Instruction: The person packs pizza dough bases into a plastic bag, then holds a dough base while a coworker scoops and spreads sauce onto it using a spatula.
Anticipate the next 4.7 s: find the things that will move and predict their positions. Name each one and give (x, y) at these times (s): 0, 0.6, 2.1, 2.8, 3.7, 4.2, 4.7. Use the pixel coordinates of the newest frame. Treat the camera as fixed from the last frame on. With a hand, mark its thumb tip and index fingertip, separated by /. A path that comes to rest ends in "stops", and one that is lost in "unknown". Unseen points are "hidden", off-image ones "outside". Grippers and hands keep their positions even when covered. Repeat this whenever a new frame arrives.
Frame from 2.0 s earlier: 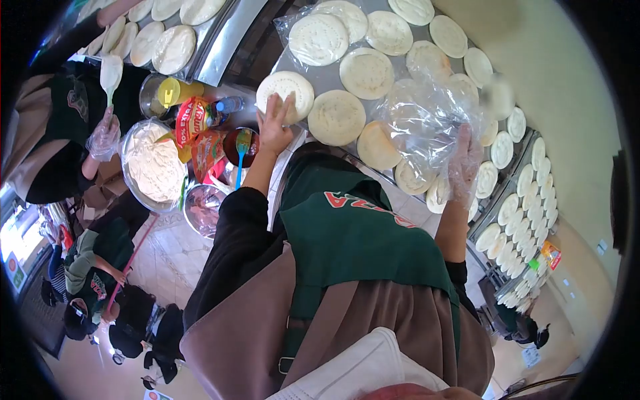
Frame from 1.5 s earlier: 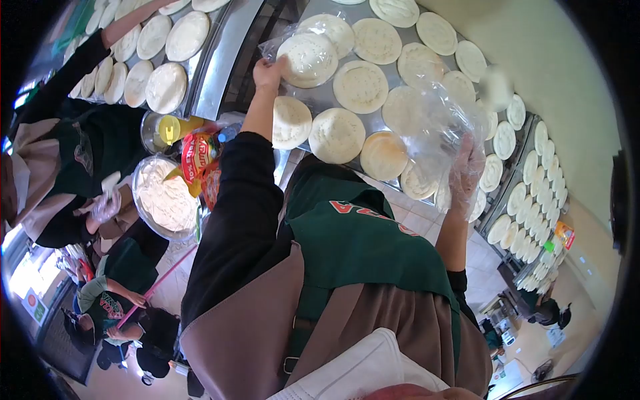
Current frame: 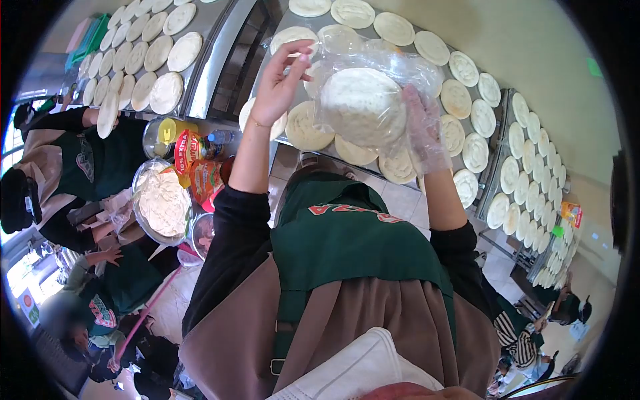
white pizza dough base: (362, 105) (366, 125) (405, 115) (322, 82) (288, 78) stops
white pizza dough base: (293, 41) (293, 41) (293, 41) (293, 41) (294, 36) (314, 5) (359, 15)
bunch of clear plastic bags: (402, 95) (404, 109) (431, 113) (396, 97) (409, 77) (425, 63) (445, 71)
clear plastic bag: (358, 95) (365, 119) (401, 106) hidden hidden hidden hidden
clear plastic bag: (293, 39) (293, 39) (293, 39) (293, 39) (290, 33) (312, 4) (361, 11)
left hand: (301, 56)/(303, 42) (339, 65)/(341, 64) (360, 71)/(367, 75) (307, 91)/(311, 80) (281, 40)/(274, 43) (292, 10)/(291, 1) (344, 42)/(341, 21)
right hand: (407, 86)/(397, 88) (418, 101)/(403, 98) (455, 113)/(443, 111) (423, 93)/(419, 100) (429, 80)/(420, 84) (448, 69)/(438, 72) (454, 84)/(446, 83)

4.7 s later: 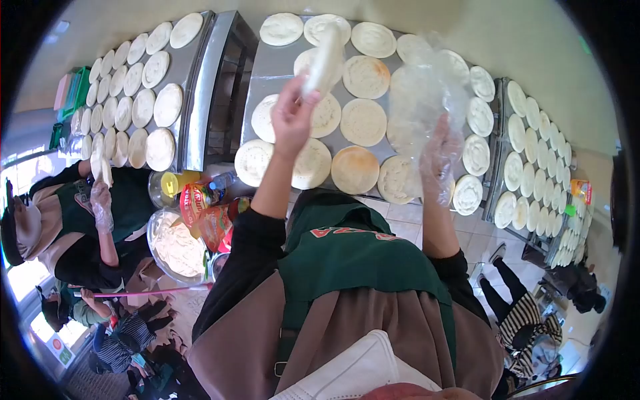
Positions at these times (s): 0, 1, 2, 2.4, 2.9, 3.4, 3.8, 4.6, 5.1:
white pizza dough base: (324, 62) (388, 137) (366, 196) (370, 194) (361, 180) (371, 181) (382, 187) (261, 83) (267, 70)
bunch of clear plastic bags: (430, 100) (405, 126) (389, 178) (391, 182) (381, 180) (384, 176) (397, 185) (374, 131) (386, 128)
clear plastic bag: (324, 60) (382, 129) (354, 193) (358, 197) (355, 181) (362, 183) (375, 187) hidden hidden
left hand: (315, 94)/(307, 71) (351, 202)/(338, 178) (320, 184)/(319, 171) (311, 175)/(314, 173) (326, 166)/(316, 166) (310, 158)/(314, 163) (328, 170)/(334, 168) (253, 97)/(250, 88) (269, 91)/(274, 73)
right hand: (441, 115)/(433, 112) (457, 144)/(441, 122) (423, 175)/(406, 159) (427, 172)/(407, 162) (406, 188)/(394, 174) (420, 175)/(411, 164) (426, 177)/(414, 173) (416, 124)/(413, 139) (417, 125)/(419, 127)

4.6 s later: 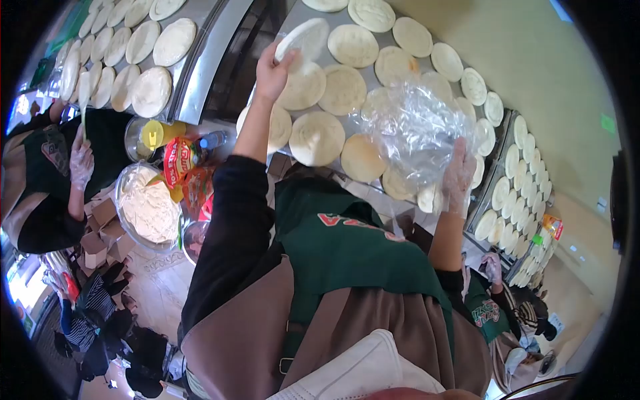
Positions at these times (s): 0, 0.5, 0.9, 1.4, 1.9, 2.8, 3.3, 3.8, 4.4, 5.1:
bunch of clear plastic bags: (418, 130) (429, 131) (425, 126) (417, 127) (399, 202) (345, 370) (314, 375) (260, 385) (213, 396) (176, 388)
left hand: (292, 54)/(291, 43) (298, 53)/(310, 36) (298, 104)/(308, 71) (315, 94)/(302, 63) (334, 233)/(317, 227) (323, 388)/(321, 384) (309, 386)/(305, 383) outside outside outside
right hand: (463, 138)/(451, 149) (464, 140)/(459, 140) (468, 134)/(455, 136) (464, 138)/(459, 129) (449, 201)/(432, 185) (348, 371)/(343, 373) (312, 382)/(312, 377) (260, 392)/(257, 387) outside/(210, 399) (176, 397)/(173, 391)

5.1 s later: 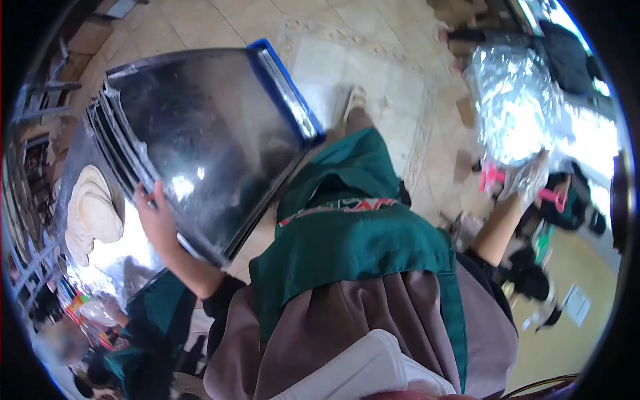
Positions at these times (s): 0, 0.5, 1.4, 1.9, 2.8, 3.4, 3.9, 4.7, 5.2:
bunch of clear plastic bags: (515, 103) outside hidden hidden hidden hidden hidden hidden hidden
left hand: (157, 184)/(141, 184) outside unknown
right hand: (549, 154)/(539, 144) outside unknown

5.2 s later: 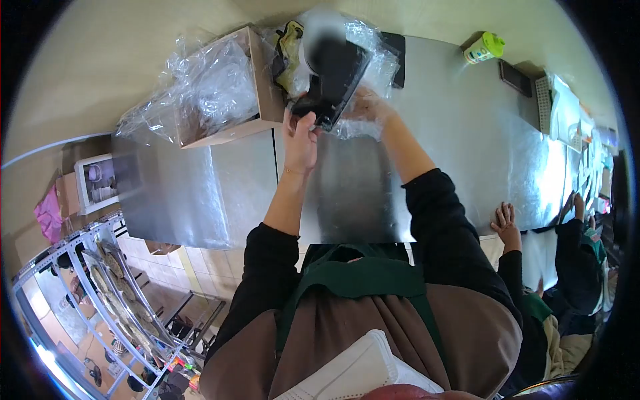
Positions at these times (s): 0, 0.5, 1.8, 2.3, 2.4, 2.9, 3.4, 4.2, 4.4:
bunch of clear plastic bags: (368, 75) (354, 99) (324, 114) stops
black tape dispenser: (333, 75) (313, 59) (332, 84) (332, 84) (332, 84) (332, 84) (332, 84) (328, 94) (347, 99)
left hand: (311, 113)/(301, 95) (295, 102)/(286, 77) (333, 194)/(299, 160) (259, 293)/(245, 285) (263, 298)/(252, 289) (248, 310)/(236, 298) (291, 277)/(276, 268) (313, 285)/(296, 271) (316, 290)/(301, 275)
right hand: (338, 110)/(335, 90) (344, 77)/(335, 58) (369, 35)/(363, 13) (176, 266)/(165, 226) (168, 321)/(142, 295) (183, 387)/(172, 392) (229, 232)/(211, 213) (302, 118)/(317, 119) (338, 113)/(337, 107)

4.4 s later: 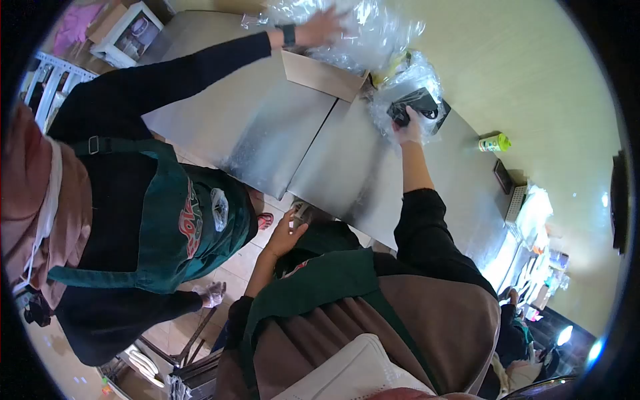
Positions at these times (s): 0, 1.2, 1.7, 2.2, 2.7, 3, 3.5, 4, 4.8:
black tape dispenser: (414, 107) (433, 109) (411, 98) hidden hidden hidden hidden hidden hidden
left hand: (306, 225)/(292, 210) (318, 214)/(307, 196) (286, 217)/(270, 203) (258, 283)/(250, 286) (303, 394)/(295, 390) outside (299, 399)/(286, 395) (316, 393)/(315, 390) outside
right hand: (409, 107)/(407, 106) (429, 109)/(427, 110) (394, 101)/(398, 106) (276, 147)/(283, 140) (179, 236)/(181, 231) (162, 269)/(164, 265) (197, 346)/(191, 341) (242, 389)/(236, 388) outside

